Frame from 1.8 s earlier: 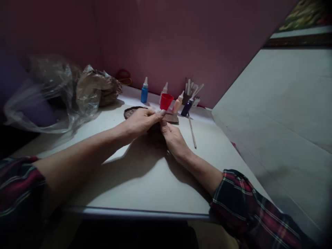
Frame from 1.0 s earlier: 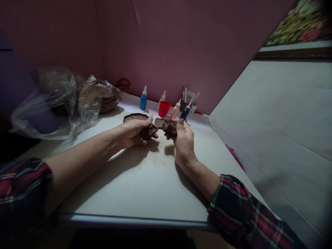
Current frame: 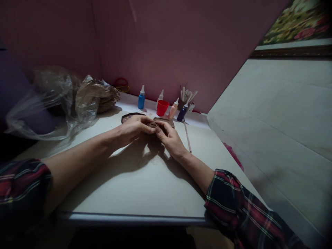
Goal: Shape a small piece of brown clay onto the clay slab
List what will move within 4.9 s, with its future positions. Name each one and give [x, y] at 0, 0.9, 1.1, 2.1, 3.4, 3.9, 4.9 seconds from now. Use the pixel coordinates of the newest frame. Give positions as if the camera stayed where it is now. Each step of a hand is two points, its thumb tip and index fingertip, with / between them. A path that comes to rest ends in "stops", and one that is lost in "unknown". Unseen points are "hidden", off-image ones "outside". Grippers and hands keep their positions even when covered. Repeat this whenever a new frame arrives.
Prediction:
small lump of brown clay: [153, 127] [155, 130] [155, 132] [157, 134] [157, 131] stops
right hand: [154, 128]/[153, 123] [152, 136]/[155, 128] [153, 138]/[154, 129] [150, 140]/[153, 133] [151, 135]/[154, 124] [151, 134]/[152, 127] [153, 131]/[152, 124]

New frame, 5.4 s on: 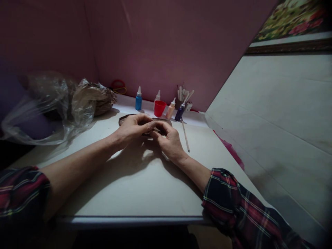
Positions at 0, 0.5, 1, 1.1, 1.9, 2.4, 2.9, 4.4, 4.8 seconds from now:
left hand: [160, 123]/[156, 125] [160, 125]/[156, 128] [159, 127]/[156, 127] [159, 127]/[156, 127] [158, 127]/[154, 128] [159, 127]/[154, 129] stops
right hand: [150, 131]/[151, 123] [148, 133]/[150, 124] [146, 133]/[149, 124] [147, 133]/[149, 124] [148, 133]/[148, 126] [148, 133]/[148, 127] stops

